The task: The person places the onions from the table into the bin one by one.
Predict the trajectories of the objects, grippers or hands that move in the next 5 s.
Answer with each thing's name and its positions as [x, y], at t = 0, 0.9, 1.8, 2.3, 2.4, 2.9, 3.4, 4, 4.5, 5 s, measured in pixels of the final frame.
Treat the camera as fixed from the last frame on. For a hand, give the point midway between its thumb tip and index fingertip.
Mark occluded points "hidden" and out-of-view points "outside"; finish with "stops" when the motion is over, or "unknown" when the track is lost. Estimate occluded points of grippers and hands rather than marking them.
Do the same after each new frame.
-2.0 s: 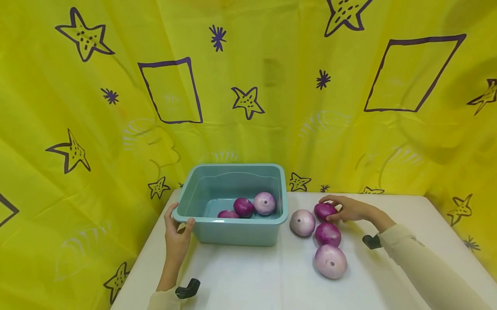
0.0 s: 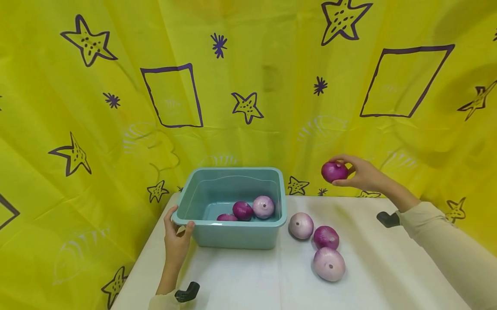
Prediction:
dark purple onion: [334, 171] [310, 162] [257, 164] [237, 173] [234, 175] [230, 179] [225, 204] stops
right hand: [336, 175] [311, 165] [257, 166] [237, 176] [234, 177] [230, 182] [227, 182] [237, 176] [265, 172] [299, 176]

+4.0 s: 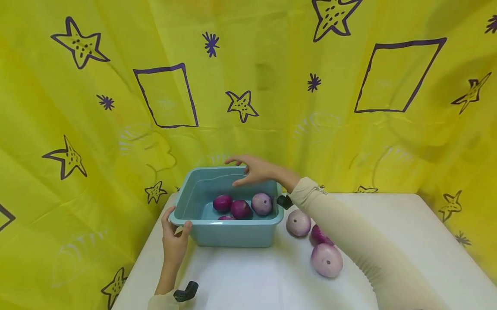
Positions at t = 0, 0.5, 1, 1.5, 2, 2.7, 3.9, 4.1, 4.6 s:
magenta onion with pale streaks: [320, 236] [320, 236] [320, 236] [320, 236] [320, 236] [319, 227] [324, 198] [325, 187] [328, 169]
right hand: [232, 175] [260, 170] [295, 173] [320, 194] [326, 221] [327, 232] [331, 199] [332, 188] [336, 170]

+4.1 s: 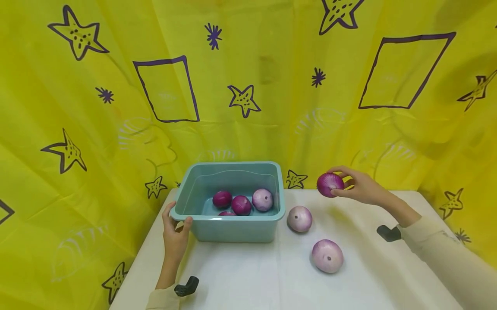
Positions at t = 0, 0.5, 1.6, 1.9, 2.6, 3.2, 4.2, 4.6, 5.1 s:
magenta onion with pale streaks: [330, 184] [333, 167] [292, 150] [269, 153] [233, 167] [224, 182] [222, 209] stops
right hand: [335, 185] [338, 167] [295, 149] [270, 152] [234, 166] [225, 182] [228, 178] [253, 175] [299, 186]

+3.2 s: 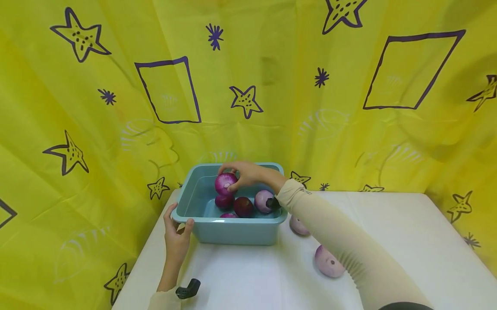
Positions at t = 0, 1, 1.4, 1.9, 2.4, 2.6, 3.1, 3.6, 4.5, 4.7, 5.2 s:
magenta onion with pale streaks: [226, 183] [224, 211] stops
large pale pink onion: [328, 262] [328, 262] [328, 262] [328, 262] [328, 262] [328, 262] [328, 262] [326, 242] [328, 218] [326, 197] [318, 159]
right hand: [226, 184] [230, 180] [255, 177] [302, 189] [319, 206] [322, 220] [333, 254] [329, 241] [331, 217] [330, 197] [322, 159]

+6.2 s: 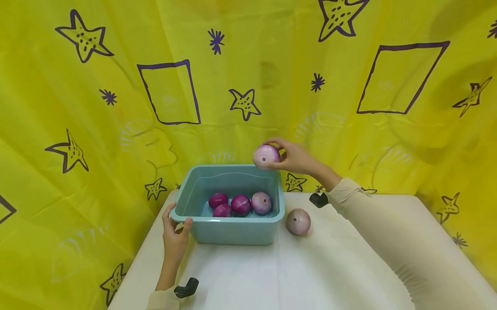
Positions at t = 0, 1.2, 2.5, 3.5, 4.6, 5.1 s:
large pale pink onion: [266, 157] [229, 193] hidden hidden hidden hidden
right hand: [269, 156] [228, 174] [284, 165] [306, 183] [299, 220] [300, 220]

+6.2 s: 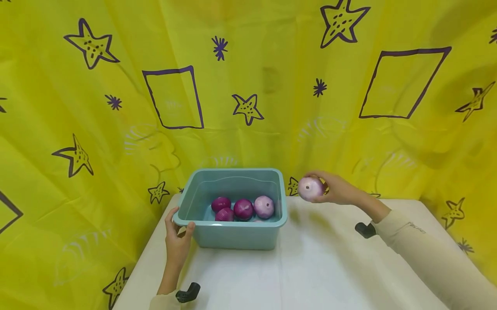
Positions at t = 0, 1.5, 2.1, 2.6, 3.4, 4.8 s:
pale lilac onion: [311, 189] [283, 155] [235, 170] [225, 181] [246, 205] [246, 205]
right hand: [312, 190] [284, 157] [235, 172] [224, 182] [228, 180] [305, 180]

